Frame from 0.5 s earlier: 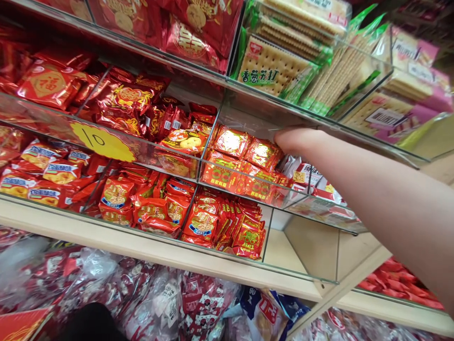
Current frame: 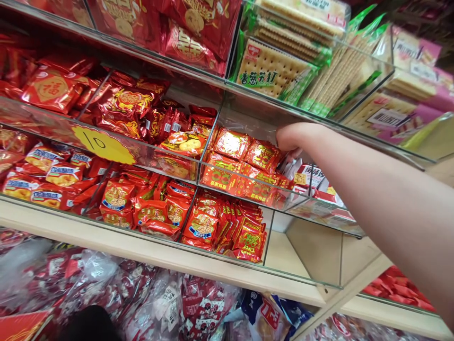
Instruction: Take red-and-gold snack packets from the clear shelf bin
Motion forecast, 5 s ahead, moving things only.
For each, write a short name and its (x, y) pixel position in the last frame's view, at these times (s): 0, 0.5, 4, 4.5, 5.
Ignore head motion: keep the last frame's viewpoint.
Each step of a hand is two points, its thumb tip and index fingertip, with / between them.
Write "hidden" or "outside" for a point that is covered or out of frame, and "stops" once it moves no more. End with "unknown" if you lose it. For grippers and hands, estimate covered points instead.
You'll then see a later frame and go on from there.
red-and-gold snack packet: hidden (206, 329) (286, 169) (283, 172) (286, 168)

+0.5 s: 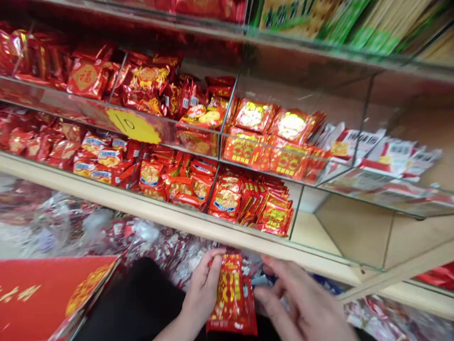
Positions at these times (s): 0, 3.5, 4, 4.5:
red-and-gold snack packet: (228, 289) (311, 144) (308, 148) (312, 141)
right hand: (265, 267)/(254, 250) (312, 132)/(314, 139) (295, 131)/(316, 135) (305, 136)/(311, 137)

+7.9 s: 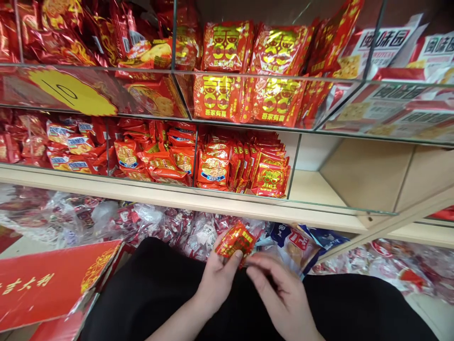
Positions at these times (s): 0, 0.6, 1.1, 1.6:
red-and-gold snack packet: (236, 242) (242, 243) (240, 246) outside
left hand: (241, 252)/(241, 237) (222, 234)/(244, 229) (227, 244)/(224, 236) (218, 242)/(222, 240)
right hand: (251, 268)/(247, 255) (256, 252)/(259, 240) (247, 260)/(267, 236) outside

